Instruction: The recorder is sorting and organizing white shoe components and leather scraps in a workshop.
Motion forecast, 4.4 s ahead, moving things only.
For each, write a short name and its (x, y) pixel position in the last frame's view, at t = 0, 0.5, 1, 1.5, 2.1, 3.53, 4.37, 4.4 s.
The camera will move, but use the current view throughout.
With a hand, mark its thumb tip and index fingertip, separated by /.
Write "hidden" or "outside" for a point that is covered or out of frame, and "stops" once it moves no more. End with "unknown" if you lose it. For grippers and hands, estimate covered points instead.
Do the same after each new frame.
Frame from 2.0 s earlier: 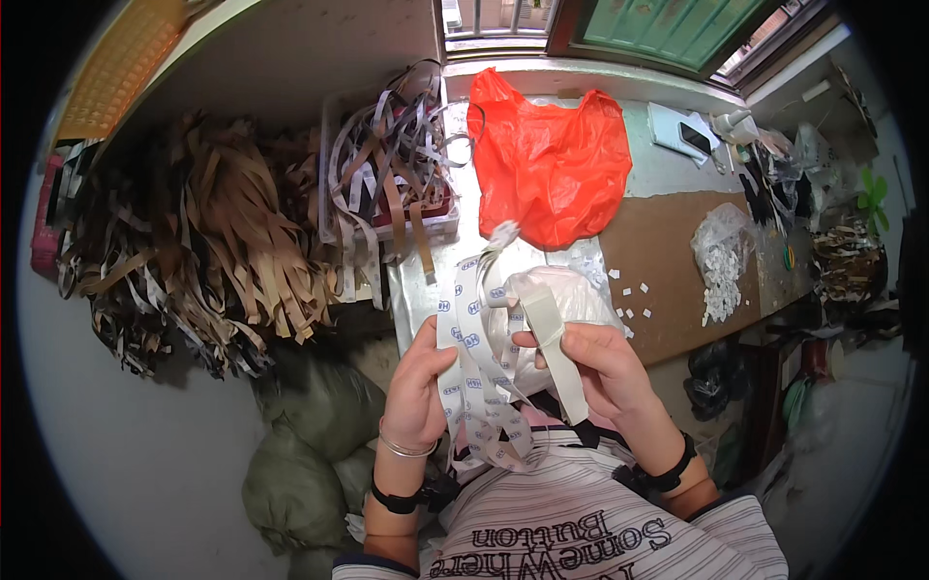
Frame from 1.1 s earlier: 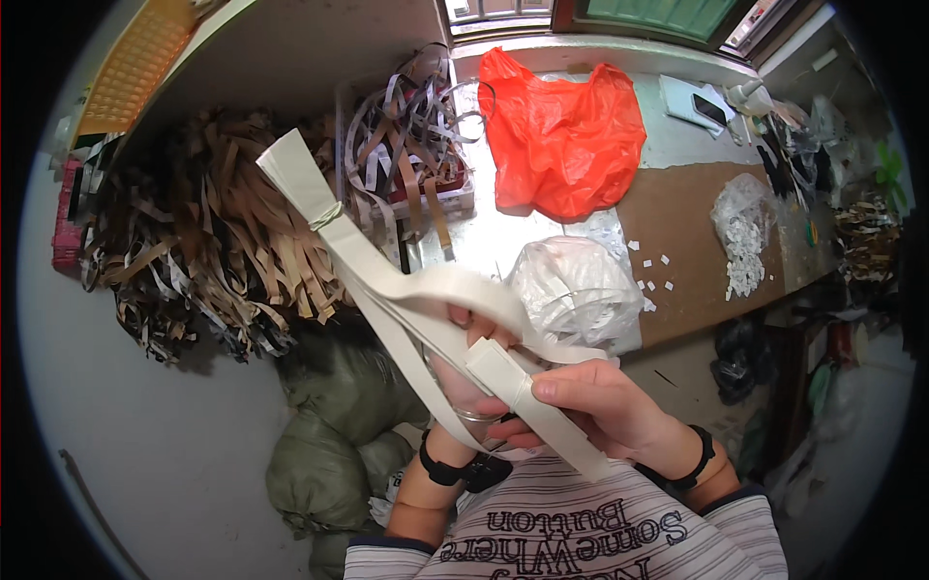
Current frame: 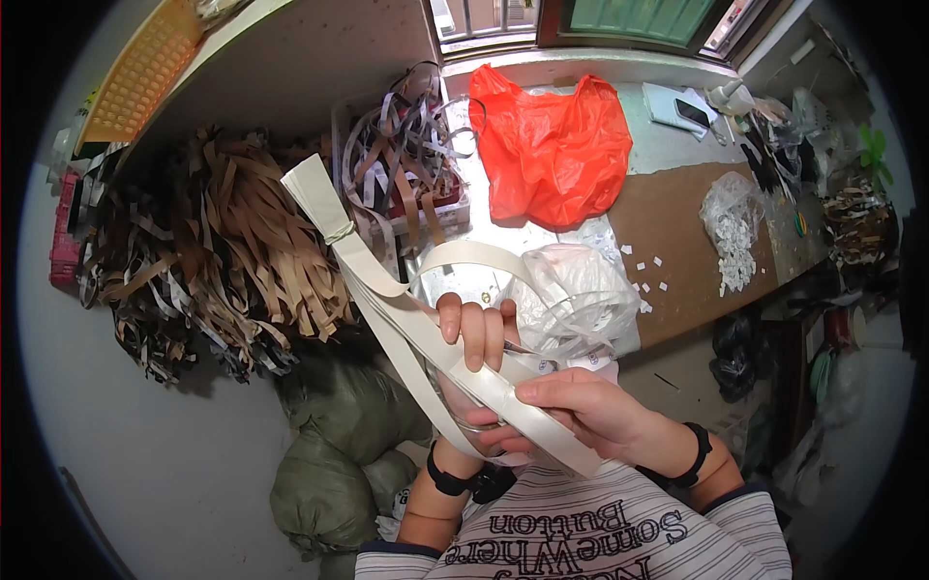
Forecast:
tied bundle of long white strips: (421, 322) (454, 363) (386, 255) (361, 187) hidden (376, 168) stops
short white strip: (534, 418) (541, 404) (483, 337) (462, 145) hidden hidden hidden hidden
small knotted clear bag of white printed pieces: hidden outside outside outside outside outside (491, 199) (491, 204)
left hand: (448, 313)/(457, 331) (489, 358)/(480, 381) (362, 285)/(403, 306) (291, 125)/(328, 134) (371, 196)/(358, 188) (370, 252)/(369, 245) (485, 228)/(429, 172) (488, 238)/(430, 182)
right hand: (525, 387)/(489, 410) (514, 382)/(512, 373) (484, 345)/(483, 327) (457, 137)/(456, 128) (413, 210)/(406, 198) outside (527, 189)/(482, 177) (528, 193)/(483, 181)

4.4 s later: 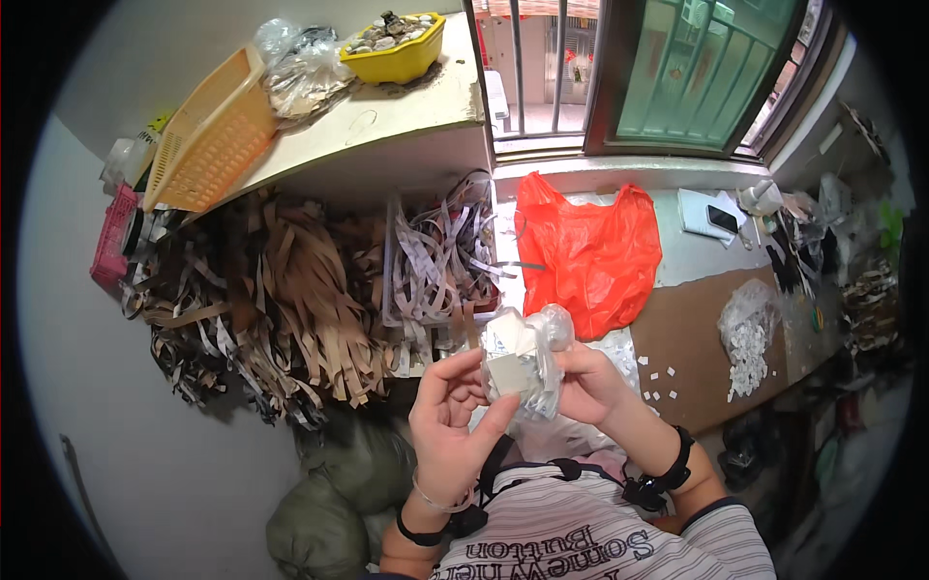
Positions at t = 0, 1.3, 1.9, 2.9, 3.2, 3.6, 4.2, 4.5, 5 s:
small knotted clear bag of white printed pieces: (523, 360) outside (377, 25) (614, 268) (584, 362) (557, 395) (443, 276) (422, 284) (412, 281)
left hand: (515, 402)/(478, 350) (364, 453)/(363, 439) (384, 435)/(386, 418) (563, 290)/(575, 244) (590, 391)/(560, 342) (561, 425)/(540, 382) (446, 277)/(427, 277) (414, 282)/(394, 277) (399, 293)/(397, 285)
right hand: (554, 352)/(519, 330) outside outside (679, 210)/(637, 195) (658, 328)/(640, 305) (593, 391)/(567, 354) (579, 343)/(569, 331) (607, 347)/(596, 343) (638, 400)/(629, 391)

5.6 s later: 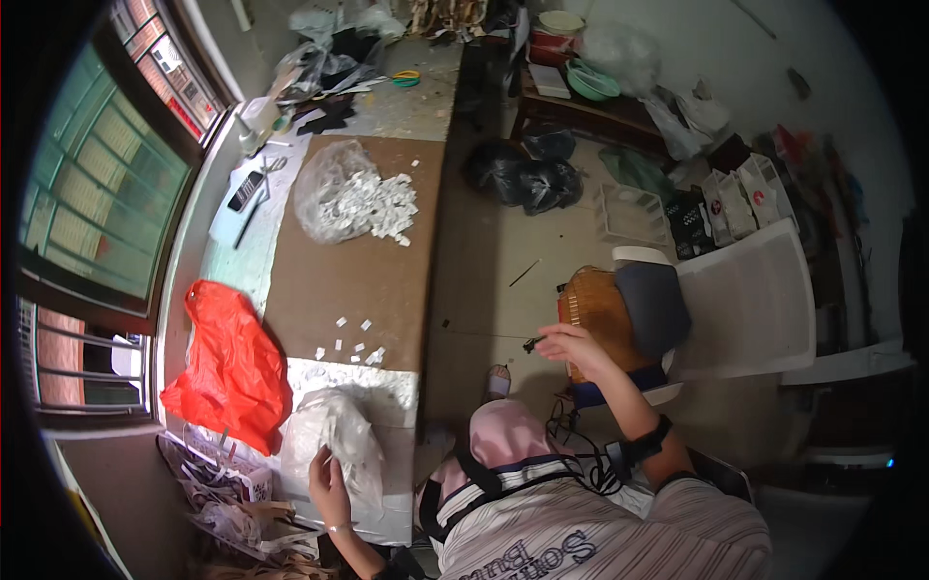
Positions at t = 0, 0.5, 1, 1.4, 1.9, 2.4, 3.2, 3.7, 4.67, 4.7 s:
full white plastic bag: (331, 439) (334, 440) (328, 446) (326, 448) (308, 457) (331, 456) (343, 443) (333, 447) (338, 467) (338, 468)
left hand: (331, 460)/(323, 446) (352, 448)/(302, 443) (380, 491)/(361, 485) (313, 443)/(300, 425) (321, 480)/(315, 474) (318, 491)/(321, 489) (321, 485)/(315, 481) (343, 453)/(322, 453) (333, 441)/(345, 440) (336, 442)/(347, 442)
right hand: (551, 335)/(540, 334) (661, 328)/(651, 325) (550, 333)/(541, 331) (373, 473)/(359, 457) (358, 492)/(351, 491) (322, 467)/(320, 463) (337, 458)/(340, 459) (330, 443)/(334, 440) (336, 455)/(325, 451) (336, 456)/(326, 451)

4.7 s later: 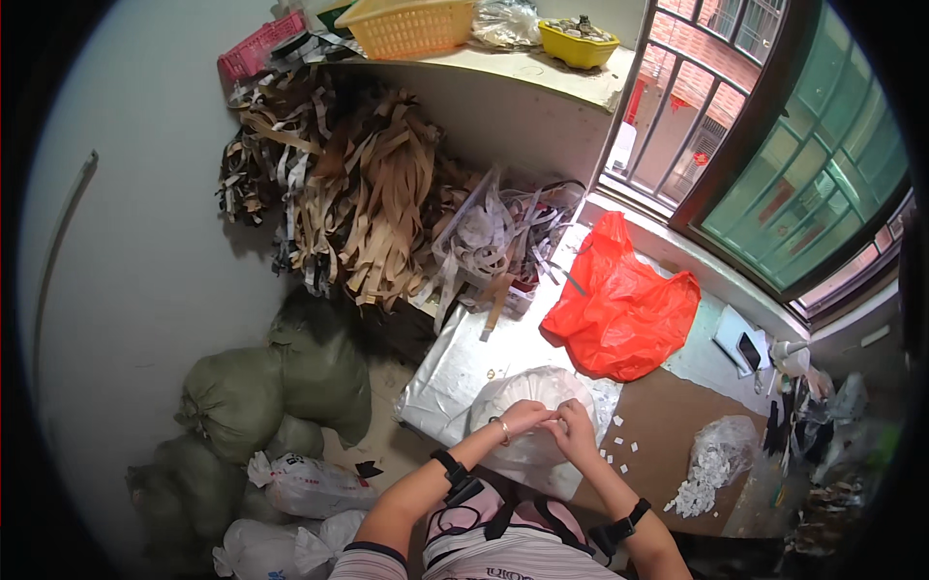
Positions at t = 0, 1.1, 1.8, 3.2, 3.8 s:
left hand: (549, 416)/(544, 424) (539, 410)/(537, 404) (540, 405)/(537, 408) (537, 418)/(537, 412) (405, 391)/(408, 388)
right hand: (549, 427)/(556, 419) (551, 405)/(553, 400) (537, 424)/(538, 422) (542, 436)/(548, 435) (536, 434)/(540, 421)

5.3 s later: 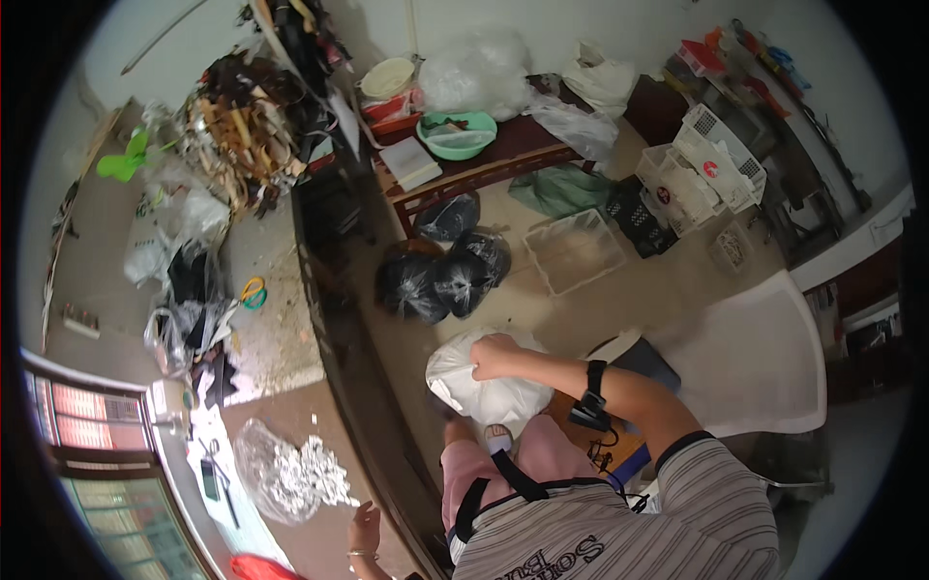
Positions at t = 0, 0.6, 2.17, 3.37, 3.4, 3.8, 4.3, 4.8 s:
full white plastic bag: (486, 377) (399, 291) stops
white plastic basket of white shoe pieces: (720, 157) (720, 157) (563, 170) (423, 411) (425, 401) (456, 294) (514, 293) (567, 260)
left hand: (376, 513)/(370, 506) (379, 249)/(373, 248) (528, 246)/(497, 212) (530, 512)/(528, 513) (528, 510)/(524, 510) (483, 479)/(485, 470) (494, 439)/(486, 431) (575, 383)/(566, 372)
right hand: (480, 376)/(484, 370) (553, 254)/(549, 253) (626, 222)/(622, 217) (564, 383)/(555, 381) (568, 379)/(560, 377) (586, 367)/(571, 360) (525, 424)/(524, 413) (588, 267)/(574, 260)

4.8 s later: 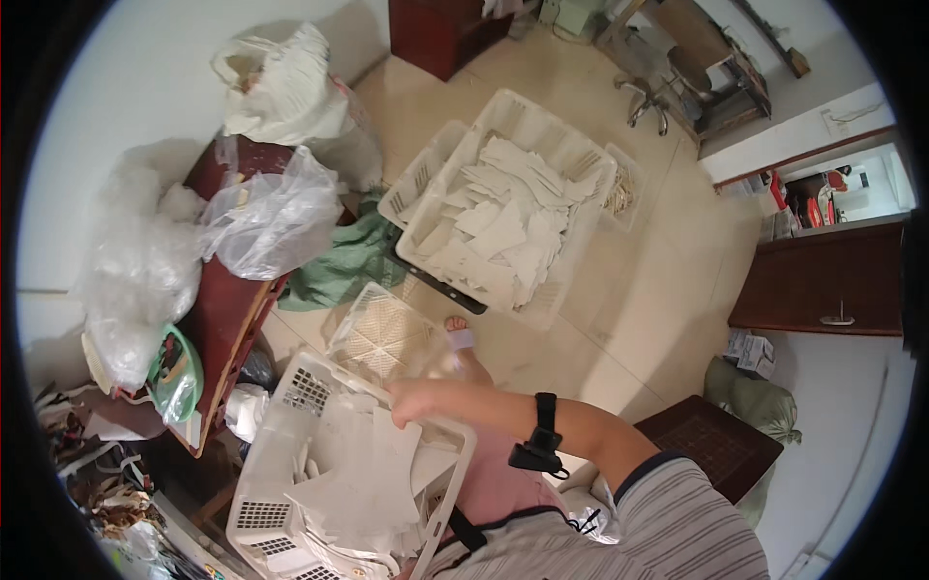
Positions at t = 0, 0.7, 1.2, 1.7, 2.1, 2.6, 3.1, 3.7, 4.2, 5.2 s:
white plastic basket of white shoe pieces: (351, 476) (380, 311) (403, 270) stops
white plastic basket of white shoe pieces: (508, 207) (508, 207) (508, 207) (516, 190) (516, 206) (451, 227) (339, 393) (372, 382) (369, 402) (266, 559)
left hand: outside/(410, 569) (326, 411)/(330, 410) (375, 365)/(377, 361) (420, 221)/(408, 206) (391, 274)/(385, 264) (345, 368)/(329, 354) (286, 518)/(283, 515) (332, 492)/(329, 489) (341, 492)/(338, 489) outside
right hand: (394, 423)/(379, 386) (416, 397)/(422, 384) (466, 381)/(471, 373) (571, 263)/(570, 260) (566, 312)/(568, 303) (555, 325)/(553, 311) (402, 391)/(379, 358) (445, 384)/(436, 360) (545, 290)/(573, 284) (319, 503)/(294, 478)

